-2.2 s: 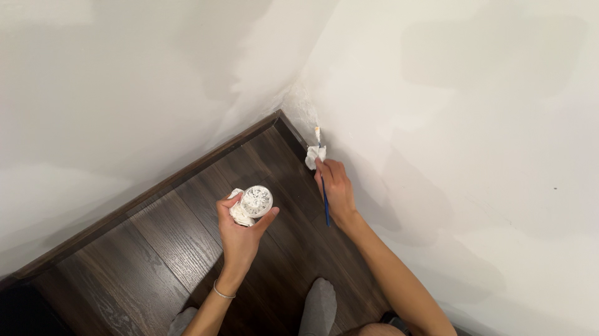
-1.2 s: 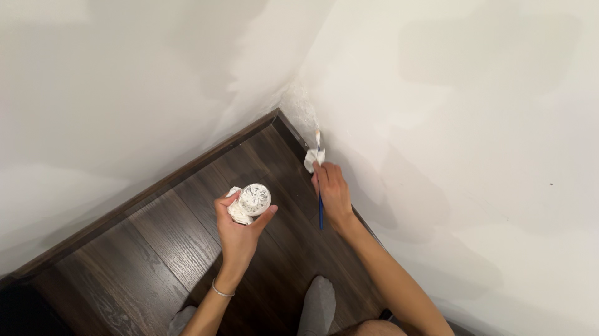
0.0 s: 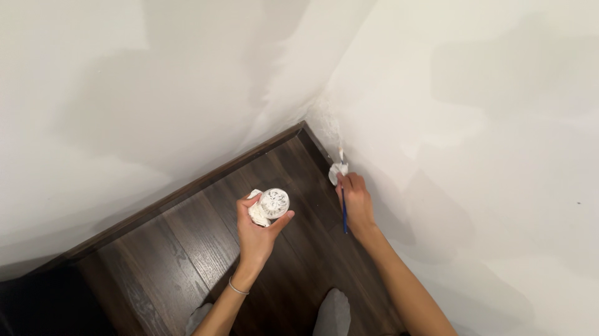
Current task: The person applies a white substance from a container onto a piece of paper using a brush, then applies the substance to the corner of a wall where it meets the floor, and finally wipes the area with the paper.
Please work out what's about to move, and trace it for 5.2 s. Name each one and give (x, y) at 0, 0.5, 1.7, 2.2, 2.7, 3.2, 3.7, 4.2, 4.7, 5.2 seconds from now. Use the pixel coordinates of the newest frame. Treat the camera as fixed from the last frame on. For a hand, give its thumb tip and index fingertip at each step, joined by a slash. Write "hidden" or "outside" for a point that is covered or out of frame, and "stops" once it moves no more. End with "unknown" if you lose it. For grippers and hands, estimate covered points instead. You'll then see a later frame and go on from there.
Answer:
small clear cup of white paste: (273, 203) (266, 214) (272, 227) (275, 228) (269, 232) (267, 237) (272, 234) (268, 246) (269, 249) (273, 252)
blue-handled paintbrush: (343, 191) (371, 222) (353, 232) (354, 229) (359, 240) (347, 271) (361, 254) (365, 257) (365, 242) (373, 244)
crumpled white tissue wad: (256, 211) (247, 220) (250, 235) (254, 233) (243, 240) (241, 249) (245, 246) (240, 257) (241, 260) (246, 266)
white paper piece around brush: (337, 173) (333, 215) (300, 236) (298, 235) (303, 251) (288, 264) (301, 253) (302, 261) (307, 256) (309, 253)
left hand: (290, 213)/(261, 198) (284, 224)/(251, 207) (286, 232)/(253, 226) (291, 247)/(258, 226) (285, 242)/(254, 226) (287, 245)/(247, 239) (288, 250)/(254, 234) (288, 251)/(249, 244) (291, 253)/(248, 246) (296, 261)/(253, 253)
right hand: (338, 182)/(339, 179) (353, 213)/(348, 210) (314, 224)/(310, 231) (316, 223)/(308, 231) (320, 237)/(315, 243) (301, 254)/(304, 252) (317, 241)/(318, 241) (319, 246)/(320, 247) (324, 239)/(322, 246) (323, 235)/(324, 241)

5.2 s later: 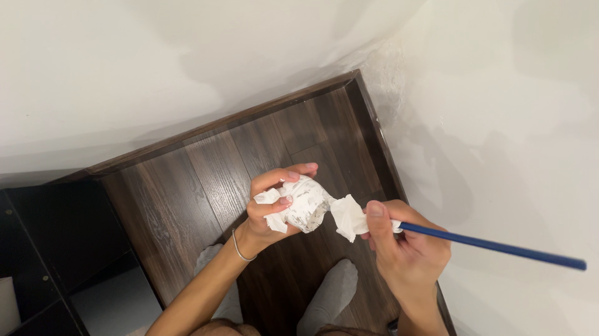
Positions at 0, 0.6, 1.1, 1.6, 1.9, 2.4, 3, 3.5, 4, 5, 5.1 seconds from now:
small clear cup of white paste: (307, 203) (312, 207) (310, 208) (308, 207) (311, 207) (309, 204) (310, 204) (309, 202) (301, 171) (300, 163) (300, 164)
blue-handled paintbrush: (435, 233) (437, 215) (422, 204) (429, 270) (448, 236) (430, 210) (429, 249) (416, 207) (421, 188) (363, 97) (363, 101)
crumpled white tissue wad: (273, 210) (277, 211) (274, 210) (272, 211) (276, 211) (273, 204) (276, 206) (275, 201) (271, 173) (275, 162) (275, 164)
white paper piece around brush: (349, 217) (354, 218) (361, 215) (346, 235) (355, 231) (363, 217) (345, 231) (350, 216) (396, 180) (365, 67) (361, 75)
left hand: (327, 218)/(287, 201) (329, 221)/(292, 202) (328, 223)/(289, 202) (325, 224)/(289, 203) (327, 223)/(295, 204) (327, 221)/(290, 197) (326, 218)/(293, 199) (327, 218)/(291, 195) (318, 191)/(284, 161) (313, 181)/(287, 147) (314, 181)/(288, 146)
right hand: (374, 204)/(370, 209) (380, 193)/(373, 206) (387, 189)/(376, 214) (364, 228)/(368, 230) (380, 209)/(375, 221) (391, 192)/(377, 213) (366, 214)/(364, 221) (375, 190)/(361, 213) (421, 176)/(397, 175) (363, 80)/(375, 67) (360, 88)/(373, 73)

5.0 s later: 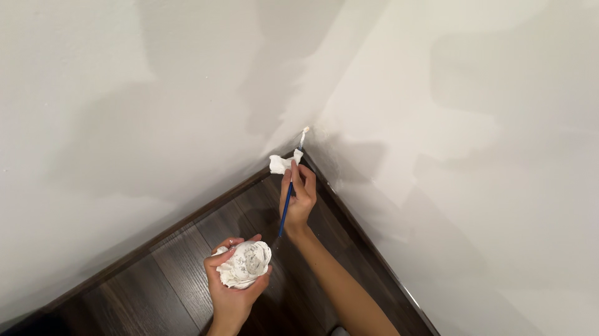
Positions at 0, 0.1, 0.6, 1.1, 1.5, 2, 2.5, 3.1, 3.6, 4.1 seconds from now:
blue-handled paintbrush: (291, 185) (291, 189) (305, 194) (312, 187) (308, 186) (303, 195) (312, 188) (305, 190) (307, 197) (311, 185)
white paper piece around brush: (284, 163) (282, 171) (292, 183) (298, 176) (294, 173) (287, 185) (298, 178) (289, 178) (292, 187) (296, 176)
right hand: (287, 173)/(291, 161) (286, 179)/(290, 167) (297, 189)/(297, 176) (303, 185)/(304, 169) (298, 183)/(300, 168) (295, 191)/(294, 178) (306, 185)/(306, 173) (299, 185)/(297, 174) (297, 192)/(296, 177) (303, 183)/(304, 169)

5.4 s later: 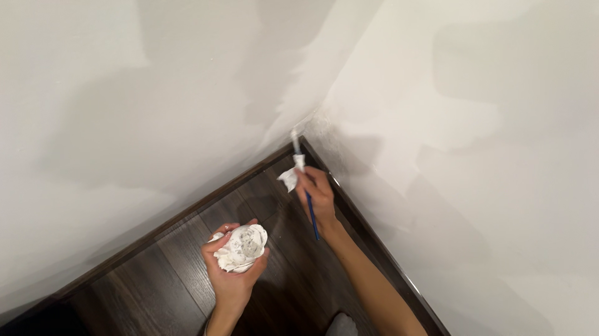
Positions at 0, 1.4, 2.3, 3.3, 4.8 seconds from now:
small clear cup of white paste: (248, 245) (247, 240) (255, 246) (232, 261) (232, 261)
blue-handled paintbrush: (306, 186) (302, 175) (333, 251) (364, 269) (368, 269)
crumpled white tissue wad: (225, 255) (228, 249) (236, 254) (250, 280) (302, 180)
white paper piece around brush: (290, 177) (285, 167) (310, 248) (341, 270) (343, 265)
left hand: (267, 253)/(231, 235) (269, 248)/(234, 230) (269, 257)/(242, 238) (266, 277)/(238, 259) (301, 178)/(299, 173)
right hand: (294, 182)/(294, 168) (294, 171)/(291, 158) (317, 250)/(321, 234) (349, 261)/(350, 251) (352, 257)/(354, 251)

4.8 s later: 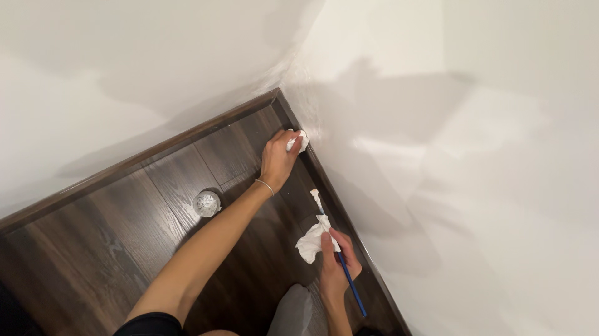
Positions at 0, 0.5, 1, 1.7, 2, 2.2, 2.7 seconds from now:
small clear cup of white paste: (207, 203) (207, 203) (207, 203) (207, 203) (207, 203) (199, 208) (166, 207)
blue-handled paintbrush: (338, 252) (337, 256) (338, 255) (322, 241) (318, 232) (320, 237) (317, 247)
crumpled white tissue wad: (299, 142) (297, 142) (303, 147) (192, 236) (198, 207) (198, 201) (161, 225)
white paper piece around brush: (314, 241) (312, 246) (313, 245) (299, 239) (293, 232) (295, 237) (290, 265)
left hand: (300, 140)/(299, 134) (296, 143)/(297, 138) (300, 151)/(304, 145) (195, 237)/(189, 217) (235, 224)/(206, 192) (231, 220)/(216, 194) (202, 253)/(189, 216)
right hand: (326, 236)/(330, 230) (325, 241)/(328, 234) (326, 240)/(328, 233) (310, 232)/(313, 223) (305, 224)/(307, 216) (306, 230)/(308, 221) (301, 248)/(300, 238)

